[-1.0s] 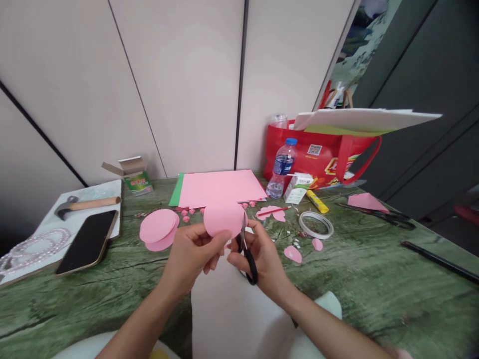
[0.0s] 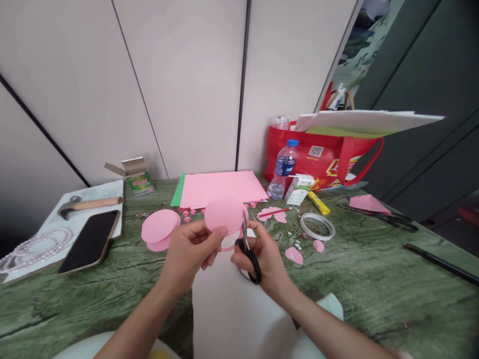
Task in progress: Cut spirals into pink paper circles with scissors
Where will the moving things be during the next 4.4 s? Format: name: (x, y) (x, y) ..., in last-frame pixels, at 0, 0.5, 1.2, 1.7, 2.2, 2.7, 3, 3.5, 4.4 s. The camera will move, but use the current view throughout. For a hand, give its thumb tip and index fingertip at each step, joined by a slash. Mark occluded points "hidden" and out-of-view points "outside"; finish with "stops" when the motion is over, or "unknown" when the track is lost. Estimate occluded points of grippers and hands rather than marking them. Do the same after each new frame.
left hand: (226, 228)/(217, 247) (226, 224)/(225, 234) (233, 235)/(228, 251) (232, 234)/(227, 249) (228, 231)/(223, 247) (227, 228)/(225, 241) (229, 234)/(223, 248) (228, 232)/(223, 246) (221, 226)/(216, 241)

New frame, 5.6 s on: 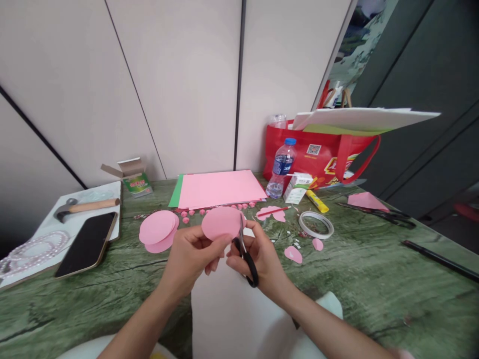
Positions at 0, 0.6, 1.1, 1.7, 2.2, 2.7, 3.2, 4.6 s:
left hand: (229, 236)/(223, 252) (226, 235)/(221, 247) (226, 231)/(224, 243) (229, 236)/(224, 251) (225, 232)/(219, 249) (220, 228)/(215, 245) (225, 230)/(224, 246) (226, 235)/(220, 250)

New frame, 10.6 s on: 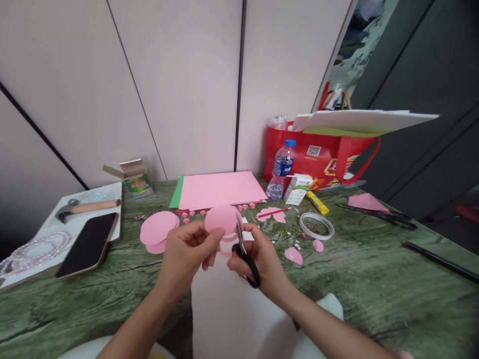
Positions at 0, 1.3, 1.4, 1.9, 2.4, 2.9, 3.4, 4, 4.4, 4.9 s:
right hand: (225, 263)/(236, 236) (221, 271)/(233, 240) (222, 270)/(234, 241) (222, 269)/(235, 244) stops

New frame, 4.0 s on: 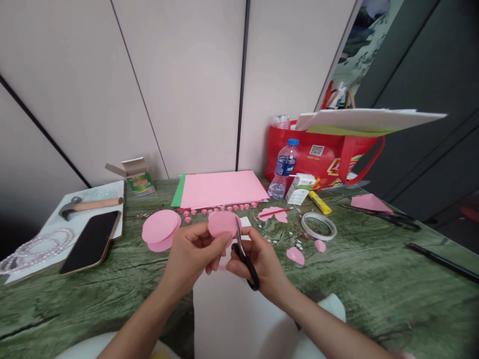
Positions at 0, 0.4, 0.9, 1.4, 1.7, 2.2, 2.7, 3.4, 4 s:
left hand: (229, 234)/(222, 250) (227, 232)/(219, 249) (225, 227)/(224, 241) (231, 234)/(225, 252) (230, 233)/(225, 250) (225, 227)/(223, 239) (229, 233)/(225, 251) (224, 229)/(221, 245) (229, 232)/(225, 249)

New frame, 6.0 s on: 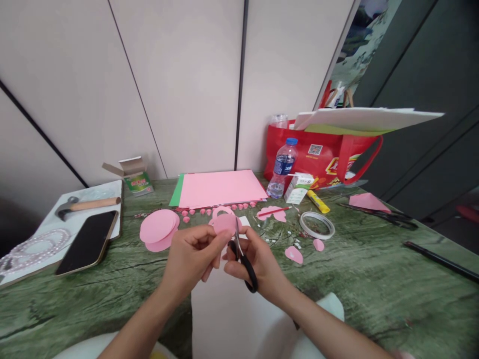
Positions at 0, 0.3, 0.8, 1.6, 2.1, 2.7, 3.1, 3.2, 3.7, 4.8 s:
black-handled scissors: (240, 256) (241, 256) (242, 256) (242, 252) (259, 228) (270, 226) (270, 226) (271, 227) (282, 227) (282, 227)
pink paper circle with spiral cut: (224, 221) (224, 220) (225, 219) (225, 223) (229, 237) stops
small pink paper disc: hidden hidden hidden hidden (208, 215) (192, 236) (186, 255) (186, 255) hidden hidden
left hand: (230, 234)/(218, 257) (229, 232)/(220, 255) (221, 227)/(221, 237) (226, 232)/(223, 246) (210, 221)/(206, 234) (191, 235)/(187, 244) (181, 240)/(185, 245) (179, 237)/(185, 240) (209, 240)/(216, 239) (209, 231)/(211, 229)
right hand: (221, 272)/(231, 240) (222, 270)/(233, 240) (224, 267)/(234, 242) (223, 267)/(236, 239) (245, 231)/(255, 220) (281, 228)/(271, 222) (281, 228)/(270, 222) (282, 228)/(271, 222) (260, 234)/(253, 228) (244, 245)/(239, 244)

